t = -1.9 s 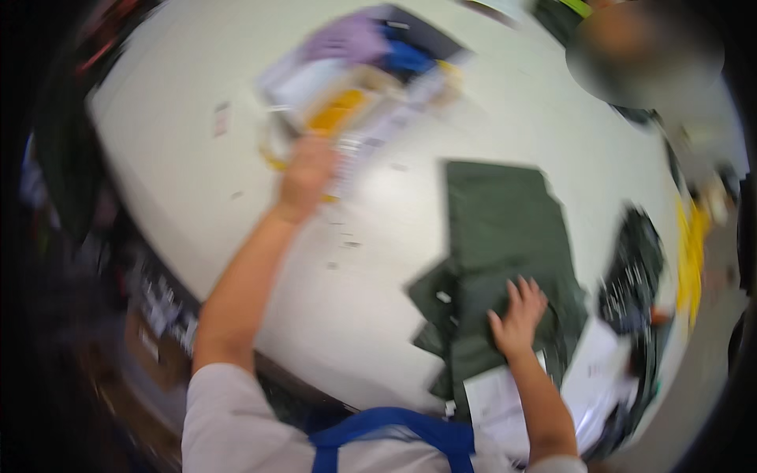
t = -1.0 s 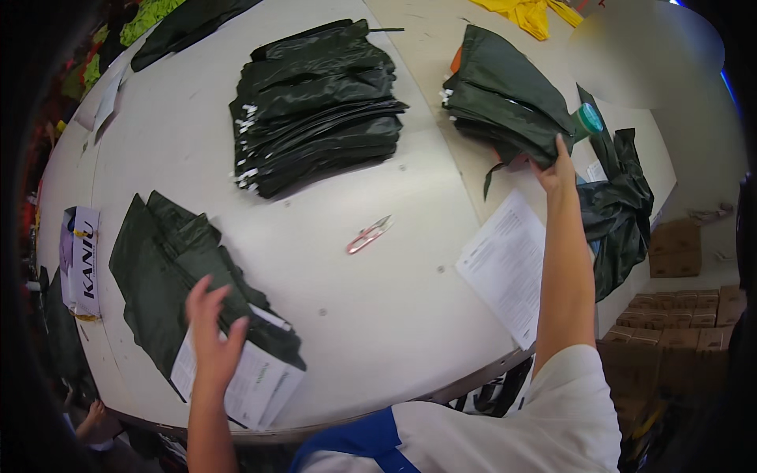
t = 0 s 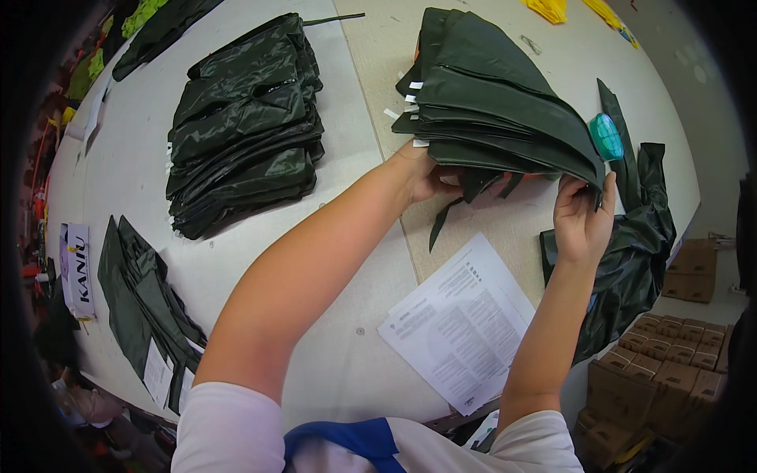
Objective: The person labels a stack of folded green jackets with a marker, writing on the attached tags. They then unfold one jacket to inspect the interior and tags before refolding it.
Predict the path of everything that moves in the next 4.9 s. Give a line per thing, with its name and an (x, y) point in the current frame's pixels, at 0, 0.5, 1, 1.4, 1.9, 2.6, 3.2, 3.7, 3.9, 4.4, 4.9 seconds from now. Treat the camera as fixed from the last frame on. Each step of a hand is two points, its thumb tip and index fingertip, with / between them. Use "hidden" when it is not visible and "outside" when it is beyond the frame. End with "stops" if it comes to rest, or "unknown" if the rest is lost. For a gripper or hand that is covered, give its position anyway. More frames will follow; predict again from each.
stack of green fabric pouches: (497, 104) (498, 107) (501, 90) (496, 77) (486, 82) (470, 105) (471, 114) stops
green zippered fabric pouch: hidden hidden hidden hidden hidden (455, 150) (426, 228) (365, 321) (290, 197) (220, 129) (220, 129)
black marker pen: hidden hidden hidden hidden hidden hidden (413, 366) (444, 374) (390, 375) (232, 351) (191, 446)
left hand: (470, 118)/(492, 143) (473, 96)/(486, 104) (494, 100)/(502, 107) (516, 102)/(526, 108) (446, 177)/(438, 161) (374, 285)/(381, 262) (343, 296)/(345, 257) (276, 408)/(290, 344) (224, 337)/(202, 268) (238, 385)/(231, 353) (197, 458)/(177, 440)
right hand: (610, 173)/(593, 158) (523, 203)/(528, 177) (471, 180)/(482, 153) (498, 138)/(501, 114) (484, 114)/(488, 91) (471, 161)/(475, 130) (408, 376)/(403, 360) (401, 367)/(399, 349) (310, 229)/(329, 182) (220, 329)/(219, 337) (193, 438)/(191, 426)

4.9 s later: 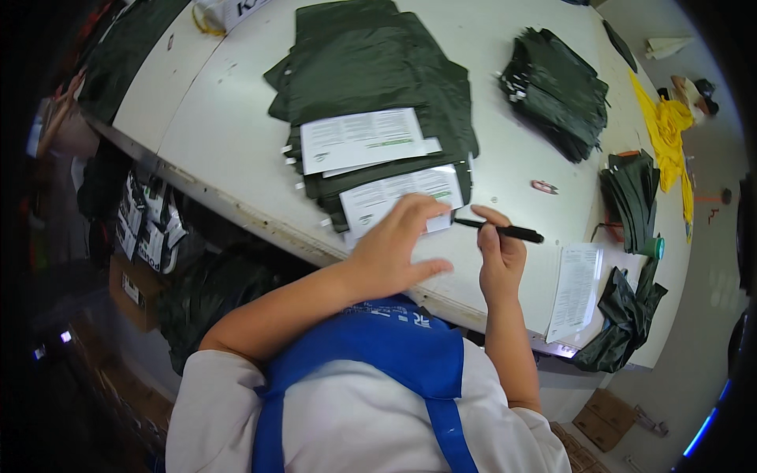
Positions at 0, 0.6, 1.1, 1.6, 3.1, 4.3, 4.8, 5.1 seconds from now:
black marker pen: (499, 229) (499, 141) (340, 153) (374, 124) (340, 170) (351, 144) (353, 148) (358, 148)
green pouch with white leaflet: (355, 77) (355, 77) (350, 93) (340, 86) (347, 120) (412, 109) stops
green pouch with white leaflet: hidden hidden hidden hidden hidden (356, 107) (353, 104) (369, 96)
left hand: (449, 255)/(449, 215) (314, 251)/(320, 252) (291, 156)/(292, 151) (312, 130)/(317, 120) (316, 184)/(319, 179) (301, 165)/(308, 167) (301, 168)/(310, 170) (351, 177)/(351, 175)
right hand: (481, 225)/(473, 213) (485, 137)/(474, 131) (331, 175)/(330, 149) (347, 122)/(351, 127) (318, 175)/(324, 171) (317, 155)/(320, 153) (322, 158)/(323, 154) (339, 146)/(333, 136)

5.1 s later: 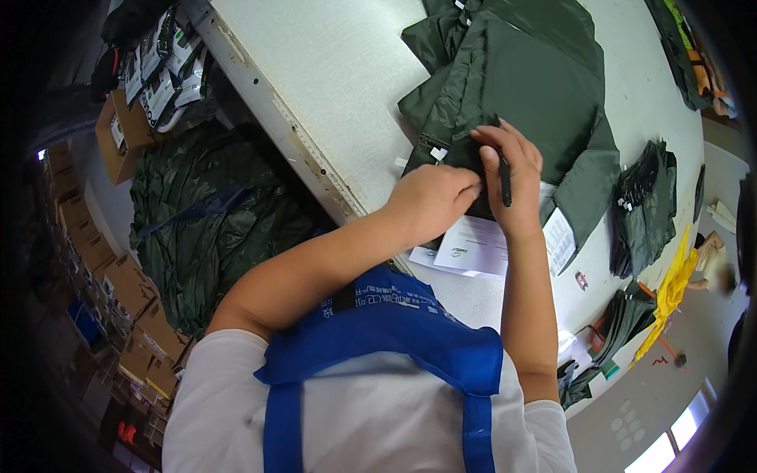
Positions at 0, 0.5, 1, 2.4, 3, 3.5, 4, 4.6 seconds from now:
black marker pen: (504, 171) (507, 188) (501, 197) (483, 273) (544, 220) (537, 231) (498, 221) (497, 221)
green pouch with white leaflet: (532, 106) (562, 129) (562, 129) (562, 129) hidden hidden hidden hidden
left hand: (472, 192)/(471, 187) (431, 149)/(428, 151) (437, 154)/(436, 157) (432, 234)/(431, 234) (458, 237)/(451, 230) (466, 180)/(455, 174) (470, 180)/(462, 173) (404, 156)/(405, 162)
right hand: (484, 150)/(484, 133) (462, 170)/(465, 160) (473, 166)/(472, 153) (454, 252)/(464, 252) (525, 211)/(549, 195) (529, 204)/(538, 194) (471, 230)/(496, 201) (479, 208)/(480, 191)

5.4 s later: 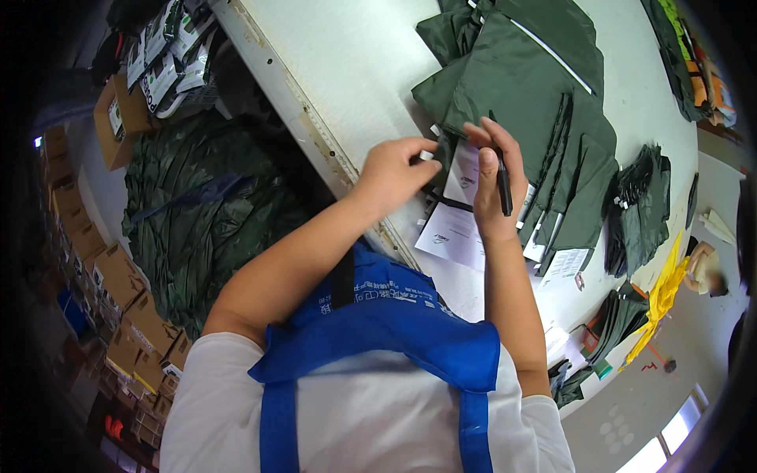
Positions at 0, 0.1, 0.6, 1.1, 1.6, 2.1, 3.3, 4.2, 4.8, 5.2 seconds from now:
black marker pen: (502, 171) (502, 169) (552, 186) (484, 251) (461, 251) (486, 252) (492, 226) (495, 234) (497, 199) (545, 226)
left hand: (440, 164)/(437, 158) (468, 185)/(465, 180) (433, 141)/(429, 142) (418, 229)/(413, 226) (414, 223)/(414, 223) (422, 226)/(419, 224) (447, 193)/(443, 194) (449, 193)/(444, 193) (441, 119)/(428, 108) (480, 56)/(468, 66)
right hand: (476, 148)/(479, 127) (477, 147)/(480, 124) (532, 169)/(536, 152) (455, 233)/(466, 235) (436, 234)/(445, 238) (456, 226)/(466, 218) (472, 209)/(476, 207) (475, 211)/(478, 207) (473, 172)/(483, 153) (533, 199)/(546, 185)

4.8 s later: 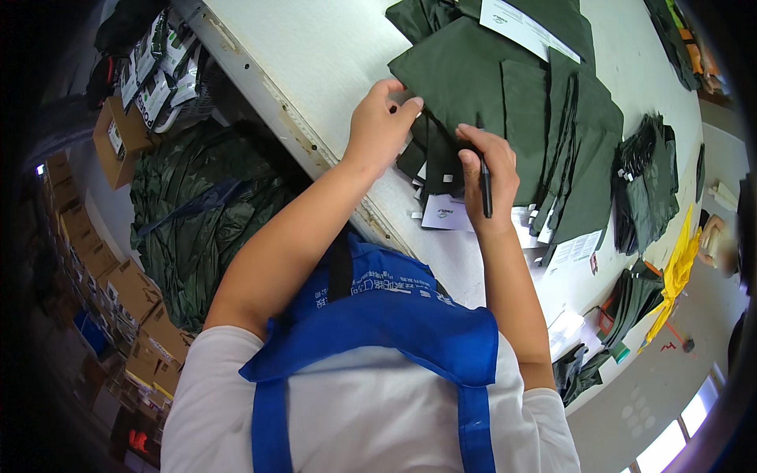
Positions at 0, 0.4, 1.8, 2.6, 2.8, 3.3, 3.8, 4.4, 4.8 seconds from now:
black marker pen: (485, 177) (543, 204) (509, 188) (514, 186) (563, 175) (541, 47) (616, 64) (556, 214) (526, 190)
green pouch with white leaflet: (535, 18) (535, 18) (535, 18) (535, 18) (535, 18) outside (560, 2) (571, 130) (566, 127)
left hand: (420, 102)/(408, 93) (452, 33)/(441, 45) (450, 154)/(447, 156) (484, 133)/(469, 138) (491, 130)/(471, 124) (507, 218)/(496, 196) (505, 183)/(507, 180) (489, 169)/(486, 163) (481, 156)/(485, 158)
right hand: (456, 152)/(466, 131) (527, 176)/(539, 160) (480, 170)/(482, 160) (498, 167)/(519, 140) (540, 155)/(581, 137) (530, 51)/(553, 26) (607, 87)/(600, 63) (539, 194)/(540, 182) (510, 167)/(509, 167)

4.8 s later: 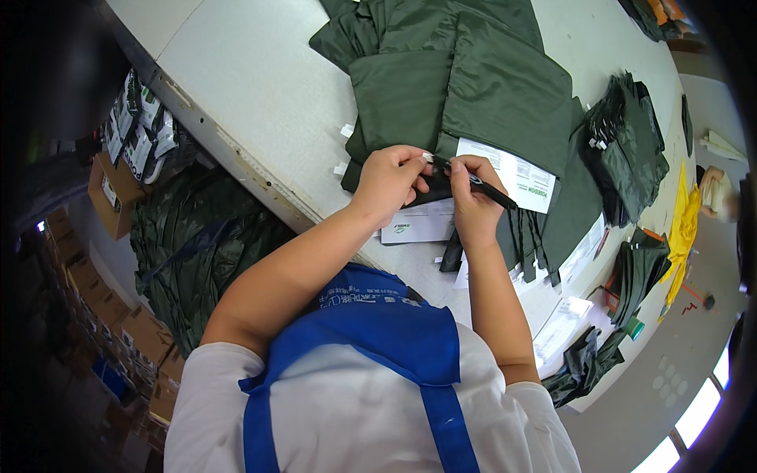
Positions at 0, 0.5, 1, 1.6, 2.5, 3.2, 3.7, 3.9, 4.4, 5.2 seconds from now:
black marker pen: (477, 183) (510, 197) (497, 202) (501, 201) (410, 142) (419, 133) (414, 143) (402, 144) (418, 144) (441, 201)
left hand: (424, 159)/(431, 160) (401, 159)/(405, 156) (439, 174)/(438, 182) (416, 166)/(413, 162) (351, 134)/(355, 137) (364, 146)/(370, 150) (357, 132)/(361, 137) (356, 130)/(362, 137) (357, 134)/(363, 140) (397, 193)/(392, 179)
right hand: (455, 165)/(455, 164) (487, 174)/(483, 175) (472, 180)/(469, 184) (480, 180)/(476, 182) (377, 133)/(380, 134) (386, 120)/(385, 119) (379, 133)/(383, 134) (372, 134)/(377, 134) (390, 129)/(392, 121) (414, 161)/(417, 137)

